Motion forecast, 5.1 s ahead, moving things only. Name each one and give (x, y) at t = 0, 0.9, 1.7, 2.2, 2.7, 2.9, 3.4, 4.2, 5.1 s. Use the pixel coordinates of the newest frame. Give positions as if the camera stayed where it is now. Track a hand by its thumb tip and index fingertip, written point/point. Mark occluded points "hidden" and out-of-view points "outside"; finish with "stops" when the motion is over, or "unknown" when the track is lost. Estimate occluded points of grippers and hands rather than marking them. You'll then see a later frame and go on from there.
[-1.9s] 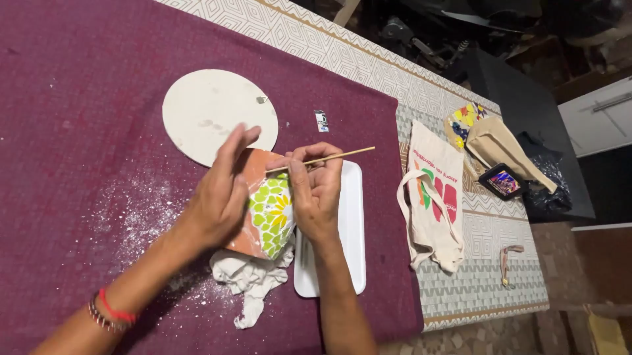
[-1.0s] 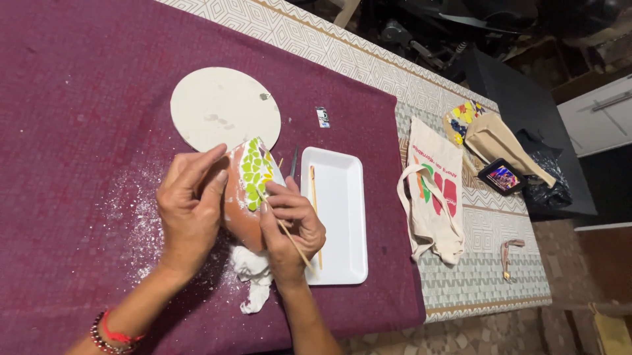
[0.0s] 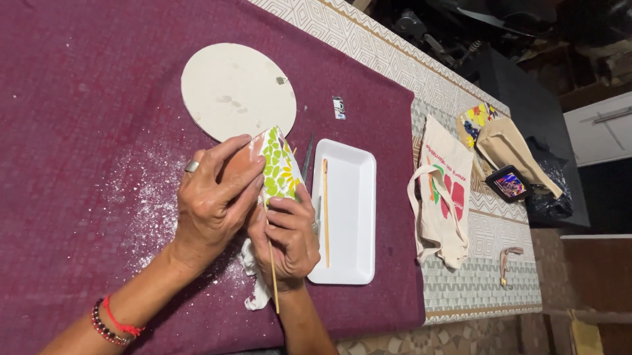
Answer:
right hand: (259, 206)/(265, 231) (263, 215)/(270, 239) (261, 215)/(267, 239) (260, 212)/(262, 235) (260, 210)/(259, 234) (259, 210)/(260, 235) (260, 214)/(264, 239) (257, 211)/(264, 236) (262, 223)/(270, 249)

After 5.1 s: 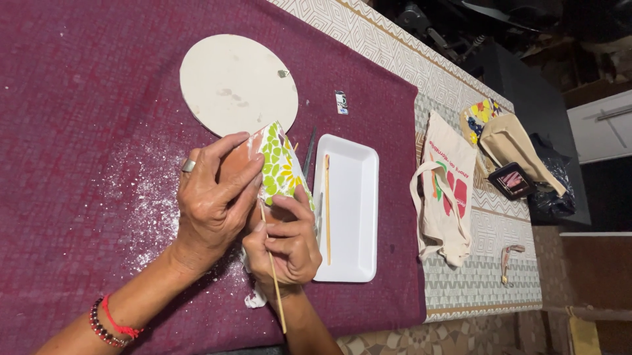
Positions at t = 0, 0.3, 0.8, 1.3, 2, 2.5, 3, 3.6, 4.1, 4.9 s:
thin wooden skewer: (273, 266) (271, 256) (274, 270) (275, 272) (276, 274) (281, 258) (273, 262) (272, 254) (276, 267) (290, 265)
left hand: (257, 169)/(262, 154) (258, 169)/(261, 154) (258, 169)/(261, 155) (259, 170)/(263, 157) (256, 171)/(262, 157) (258, 172)/(266, 157) (259, 173)/(265, 157) (258, 173)/(264, 159) (259, 175)/(253, 162) (279, 191)/(268, 191)
right hand: (263, 221)/(271, 248) (260, 210)/(264, 234) (267, 220)/(273, 246) (268, 223)/(274, 247) (268, 224)/(274, 248) (267, 213)/(271, 235) (264, 214)/(269, 238) (261, 212)/(265, 231) (270, 218)/(274, 242) (279, 218)/(282, 239)

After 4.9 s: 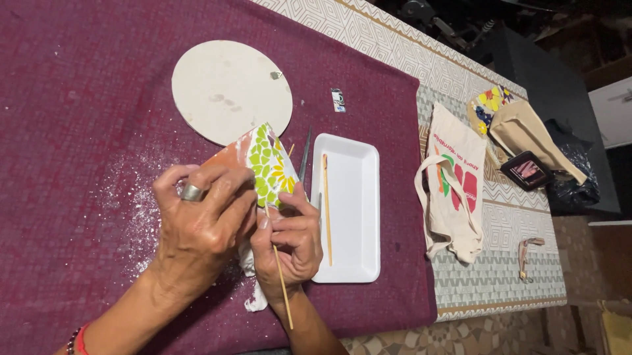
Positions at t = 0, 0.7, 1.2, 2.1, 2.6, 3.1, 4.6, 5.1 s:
thin wooden skewer: (279, 267) (279, 263) (269, 257) (268, 268) (267, 260) (267, 266) (295, 259) (306, 256)
left hand: (265, 192)/(254, 193) (250, 193)/(243, 189) (249, 194)/(240, 188) (245, 196)/(237, 191) (244, 195)/(238, 190) (243, 196)/(239, 191) (260, 205)/(253, 195) (260, 204)/(251, 197)
right hand: (267, 220)/(270, 241) (263, 216)/(268, 239) (251, 211)/(260, 235) (250, 214)/(261, 242) (248, 211)/(258, 238) (252, 215)/(260, 242) (273, 218)/(280, 238) (289, 208)/(293, 230)

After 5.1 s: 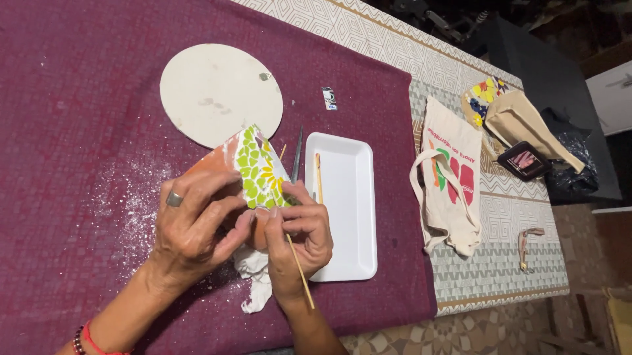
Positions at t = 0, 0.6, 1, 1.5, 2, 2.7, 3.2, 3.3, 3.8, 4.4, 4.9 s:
thin wooden skewer: (295, 256) hidden hidden hidden (328, 243) stops
small knife with grey handle: (313, 210) (313, 210) (308, 213) (298, 218) (285, 225) (247, 236) (245, 228) (247, 229) (247, 229) (243, 226) (246, 236)
left hand: (248, 207)/(239, 200) (314, 250)/(328, 217) (318, 242)/(326, 217) (343, 243)/(353, 218) (240, 173)/(241, 161) (224, 171)/(230, 156) (215, 173)/(229, 162) stops
right hand: (276, 210)/(281, 232) (342, 223)/(336, 224) (333, 228)/(327, 217) (337, 224)/(345, 200) (262, 216)/(284, 220) (242, 231)/(241, 253) (241, 234)/(239, 258) (243, 237)/(242, 260) (241, 234)/(246, 255) (237, 233)/(243, 252) (240, 238)/(245, 261)

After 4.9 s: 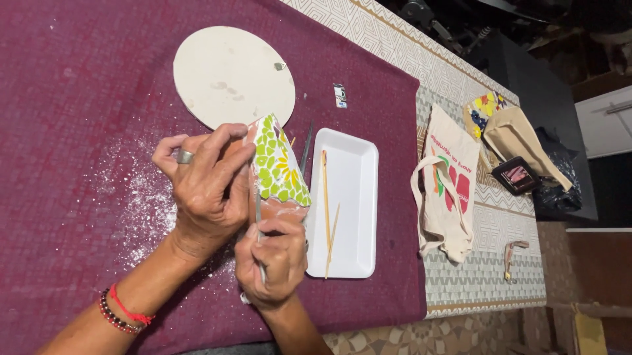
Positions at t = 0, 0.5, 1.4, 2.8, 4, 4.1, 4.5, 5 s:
terracotta pot with green and yellow mosaic: (260, 176) (260, 176) (258, 176) (255, 177) (246, 176) (247, 176) (254, 179) (255, 177)
small knife with grey handle: (259, 227) (260, 227) (264, 224) (309, 223) (304, 201) (305, 203) (316, 201) (299, 214)
left hand: (238, 157)/(254, 151) (240, 157)/(255, 151) (240, 160)/(254, 151) (262, 173)/(253, 149) (259, 216)/(254, 213) (257, 215)/(240, 214) (275, 205)/(249, 159) (273, 204)/(251, 155)
right hand: (254, 228)/(258, 252) (255, 226)/(260, 248) (257, 214)/(264, 238) (301, 213)/(306, 230) (295, 198)/(314, 202) (297, 202)/(324, 204) (311, 204)/(318, 196) (300, 209)/(296, 208)

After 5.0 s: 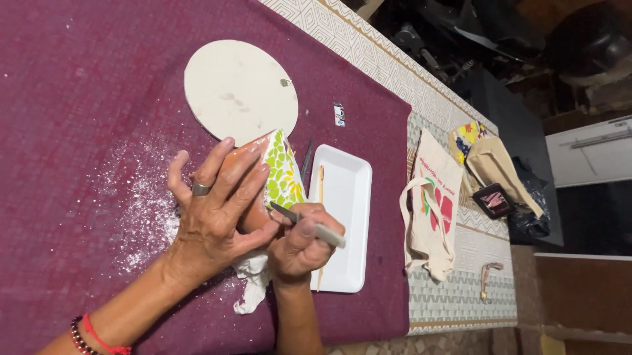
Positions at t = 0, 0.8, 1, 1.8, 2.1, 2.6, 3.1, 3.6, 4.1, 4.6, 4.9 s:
terracotta pot with green and yellow mosaic: (260, 186) (240, 177) stops
small knife with grey handle: (307, 225) (288, 219) (288, 217) (287, 217) (288, 216) (300, 209) (302, 205) stops
left hand: (279, 214)/(265, 166) (270, 230)/(259, 164) (268, 230)/(259, 165) (270, 228)/(259, 165) (268, 228)/(259, 165) (269, 228)/(258, 164) (272, 228)/(259, 165) (276, 220)/(259, 165) (279, 218)/(260, 165) stops
right hand: (309, 221)/(304, 219) (290, 212)/(288, 217) (288, 210)/(287, 216) (286, 212)/(284, 218) (288, 208)/(286, 213) (299, 198)/(274, 212) (302, 196)/(294, 204) stops

